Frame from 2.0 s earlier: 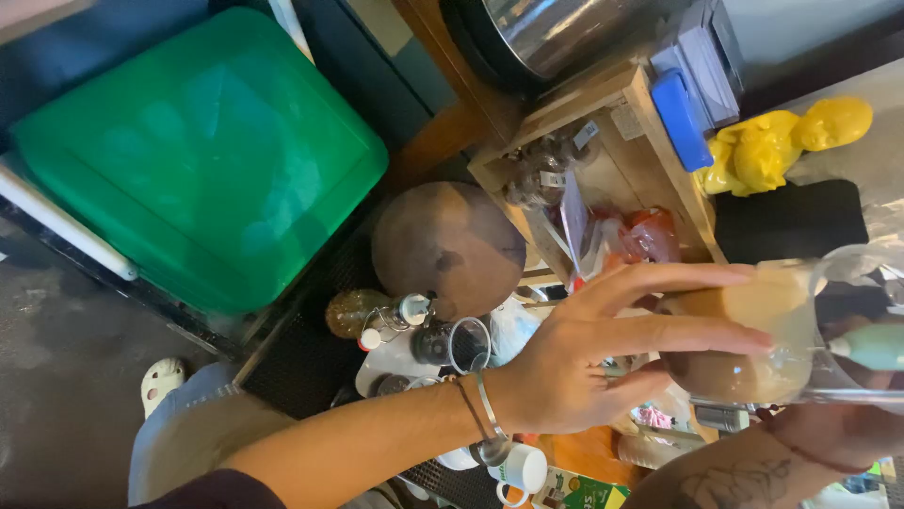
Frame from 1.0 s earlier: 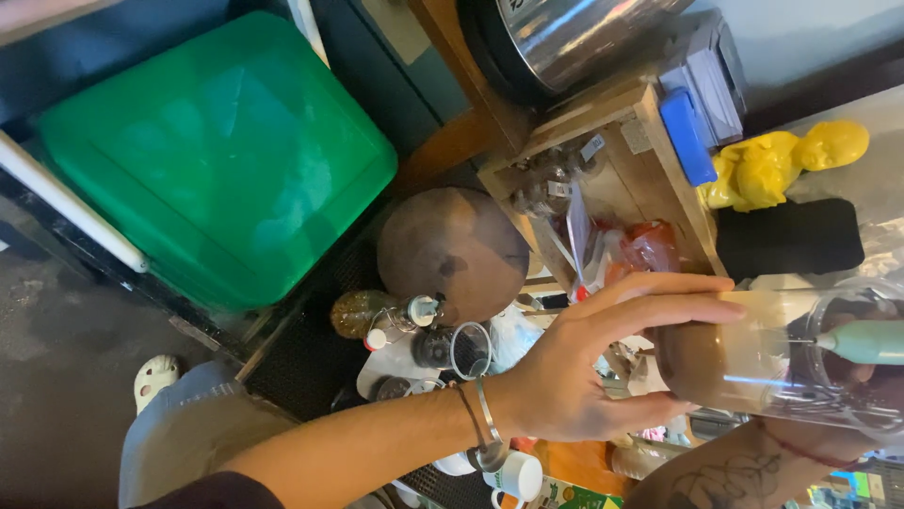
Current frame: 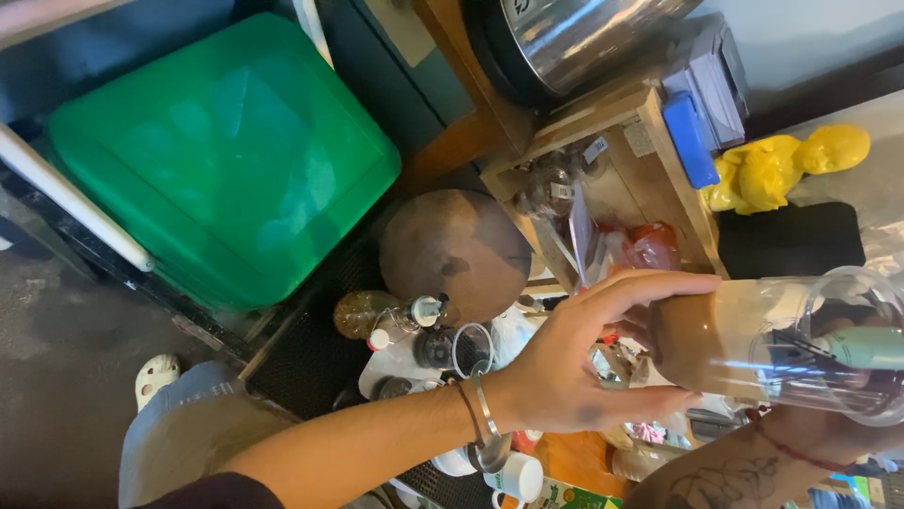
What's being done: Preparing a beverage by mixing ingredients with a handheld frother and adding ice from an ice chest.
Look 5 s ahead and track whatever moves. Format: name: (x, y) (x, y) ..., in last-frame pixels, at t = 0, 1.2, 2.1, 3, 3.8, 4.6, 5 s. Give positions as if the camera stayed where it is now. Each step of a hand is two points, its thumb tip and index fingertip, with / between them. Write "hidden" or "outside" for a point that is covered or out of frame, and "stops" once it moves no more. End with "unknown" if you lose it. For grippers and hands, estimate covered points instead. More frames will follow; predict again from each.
mint green handheld frother: (867, 348) (853, 331) (872, 370) (890, 384) (851, 376) (633, 453) (612, 445)
clear plastic cup of frothy coffee: (774, 342) (750, 336) (710, 338) (703, 326) (708, 316) (510, 396) (515, 402)
left hand: (690, 395)/(709, 285) (681, 362)/(675, 290) (647, 363)/(647, 286) (644, 369)/(639, 276) (645, 362)/(659, 278) (512, 414)/(500, 344) (513, 421)/(511, 349)
right hand: (895, 359)/(900, 323) (903, 335)/(882, 313) outside outside outside (627, 473)/(643, 454) (595, 468)/(628, 437)

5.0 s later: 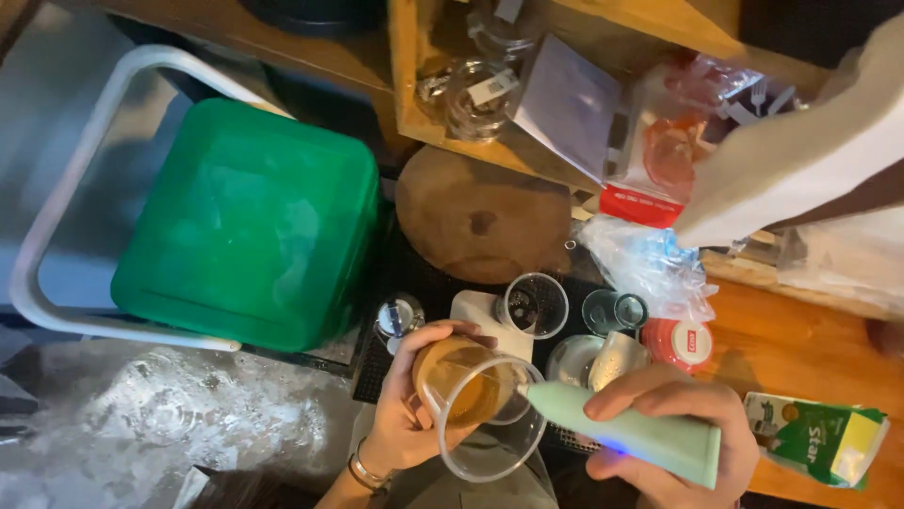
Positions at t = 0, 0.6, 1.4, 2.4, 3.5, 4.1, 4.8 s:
mint green handheld frother: (621, 428) (646, 384) (609, 343) (609, 329) (597, 342) (609, 335) (620, 336)
clear plastic cup of frothy coffee: (473, 399) (512, 353) (507, 329) (493, 324) (501, 352) (493, 345) (494, 333)
left hand: (479, 422)/(453, 337) (512, 382)/(495, 303) (510, 355)/(490, 287) (503, 365)/(479, 291) (507, 368)/(490, 307) (505, 366)/(485, 300) (504, 364)/(481, 297)
right hand: (596, 468)/(650, 410) (633, 420)/(658, 364) (596, 373)/(601, 323) (595, 354)/(595, 307) (590, 374)/(589, 322) (602, 363)/(606, 317) (618, 361)/(617, 320)

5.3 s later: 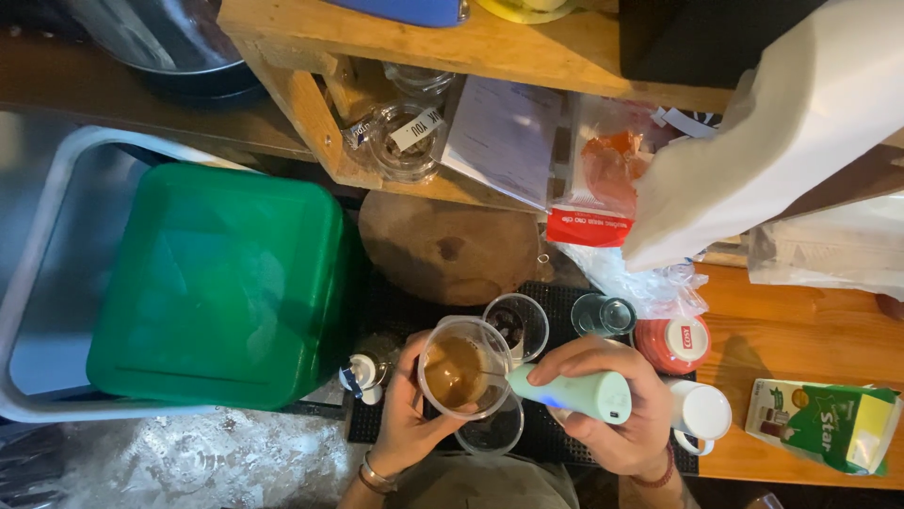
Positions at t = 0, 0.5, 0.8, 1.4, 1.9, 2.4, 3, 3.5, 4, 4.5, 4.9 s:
clear plastic cup of frothy coffee: (460, 368) (460, 363) (460, 362) (461, 360) (461, 360) (457, 365) (460, 373) (458, 385) (454, 401) (452, 394) (449, 394)
left hand: (474, 408)/(443, 336) (472, 410)/(436, 339) (471, 408)/(436, 338) (470, 407)/(435, 340) (470, 407)/(439, 337) (464, 410)/(444, 339) (450, 419)/(437, 339) (435, 426)/(440, 348) (408, 412)/(425, 372) (403, 403)/(425, 348) (398, 395)/(434, 364)
right hand: (573, 425)/(570, 371) (580, 436)/(576, 381) (580, 440)/(578, 382) (581, 438)/(578, 382) (584, 438)/(580, 381) (588, 427)/(585, 375) (593, 424)/(588, 374) (602, 424)/(595, 371) (599, 428)/(589, 375) (589, 419)/(582, 367) (581, 412)/(575, 363)

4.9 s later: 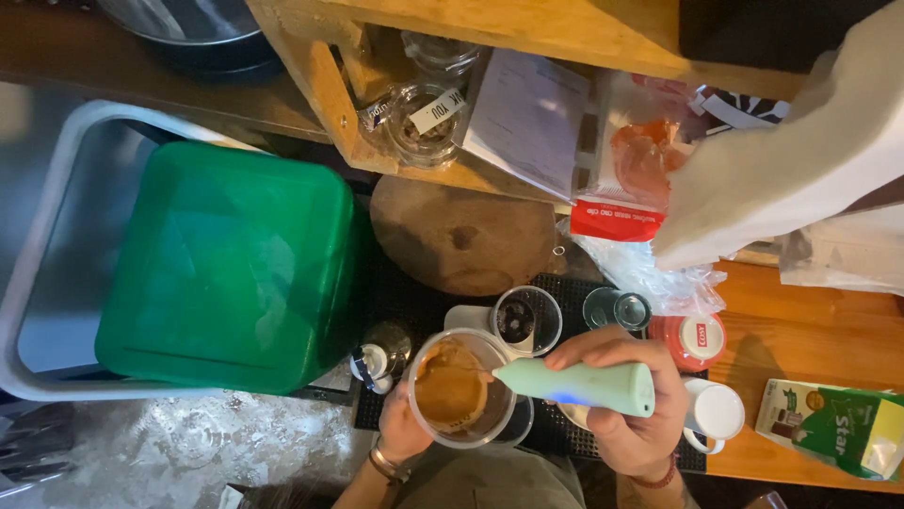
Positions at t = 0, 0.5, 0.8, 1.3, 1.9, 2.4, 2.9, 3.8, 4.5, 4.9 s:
mint green handheld frother: (576, 383) (558, 388) (560, 390) (585, 383) (589, 383) (588, 392) (578, 403) (602, 373) (640, 351) (671, 335)
clear plastic cup of frothy coffee: (458, 386) (452, 377) (451, 378) (461, 381) (465, 383) (463, 379) (466, 365) (477, 362) (482, 340) (467, 347)
left hand: (406, 385)/(443, 355) (402, 367)/(447, 346) (399, 360)/(453, 347) (403, 360)/(463, 347) (409, 366)/(459, 349) (409, 370)/(448, 337) (419, 377)/(447, 326) (464, 398)/(453, 329) (481, 381)/(458, 316) (472, 389)/(449, 327)
right hand: (602, 415)/(595, 363) (579, 418)/(570, 368) (577, 417)/(568, 367) (602, 417)/(590, 362) (610, 414)/(599, 361) (611, 425)/(597, 370) (597, 440)/(582, 382) (619, 406)/(612, 353) (677, 373)/(668, 331) (701, 341)/(705, 319)

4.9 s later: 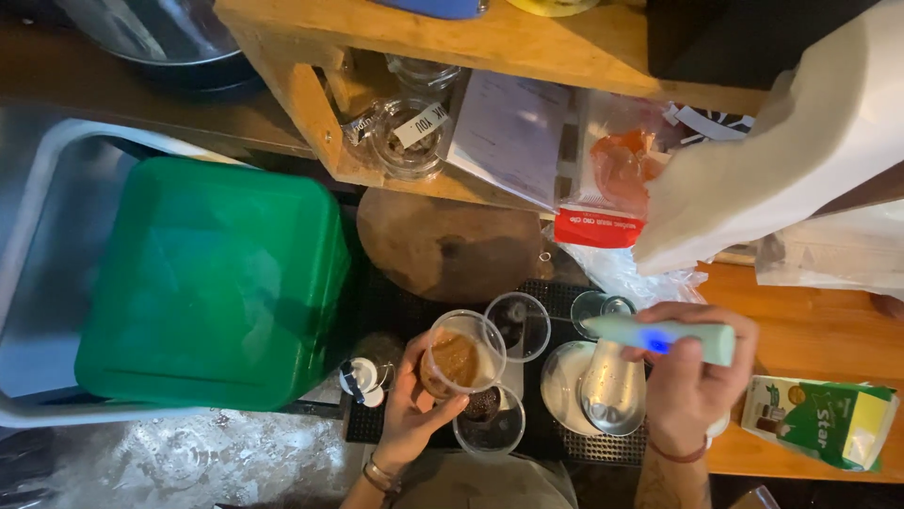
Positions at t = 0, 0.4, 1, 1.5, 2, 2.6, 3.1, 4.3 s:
mint green handheld frother: (658, 336) (591, 335) (563, 336) (561, 335) (560, 337) (571, 338) (576, 346) (592, 357)
clear plastic cup of frothy coffee: (459, 355) (460, 357) (451, 344) (444, 331) (443, 340) (448, 339) stops
clear plastic cup of dark coffee: (516, 327) (516, 327) (516, 327) (516, 327) (516, 327) (516, 327) (516, 327) (555, 357)
left hand: (465, 396)/(441, 335) (464, 398)/(440, 335) (473, 383)/(430, 323) (466, 366)/(425, 309) (469, 366)/(426, 319) (469, 361)/(427, 312) (469, 366)/(425, 310) (544, 393)/(536, 308)
right hand: (687, 342)/(690, 319) (592, 339)/(600, 324) (551, 341)/(563, 324) (547, 340)/(558, 323) (543, 344)/(552, 322) (552, 344)/(562, 324) (558, 352)/(568, 332) (572, 364)/(575, 341)

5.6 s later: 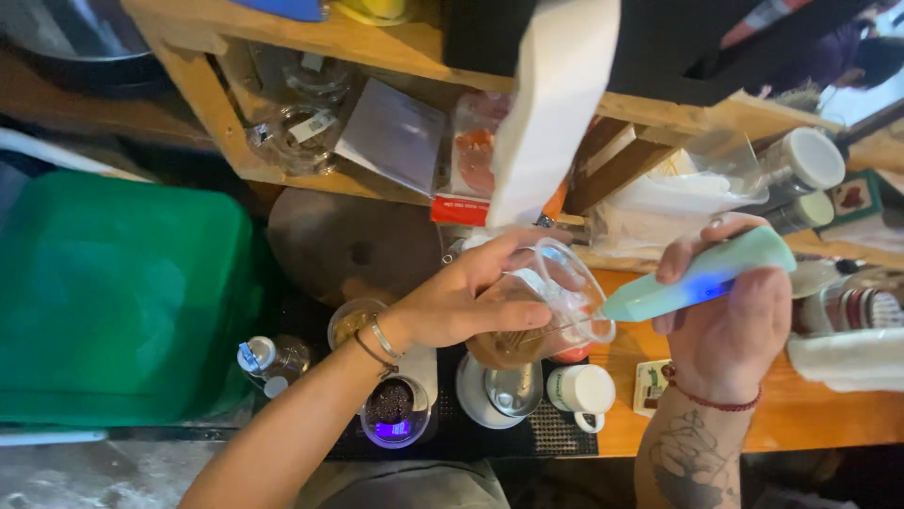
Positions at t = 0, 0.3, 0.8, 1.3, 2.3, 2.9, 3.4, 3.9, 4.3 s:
mint green handheld frother: (698, 277) (747, 271) (748, 230) (790, 231) (794, 204) (793, 187) (787, 181) (765, 151) (767, 136)
clear plastic cup of dark coffee: (537, 308) (541, 303) (550, 304) (550, 283) (546, 265) (544, 241) (545, 235) (552, 236) (553, 235)
left hand: (544, 312)/(571, 251) (544, 293)/(572, 243) (558, 290)/(594, 238) (542, 316)/(573, 250) (516, 300)/(556, 229) (503, 226)/(560, 210) (502, 207)/(557, 214) (518, 216)/(542, 220) (516, 214)/(535, 221)
right hand: (764, 271)/(708, 240) (845, 273)/(773, 221) (853, 237)/(782, 169) outside/(818, 168) outside/(833, 147) outside/(842, 129) (899, 187)/(834, 118) (886, 149)/(812, 78) (884, 128)/(806, 65)

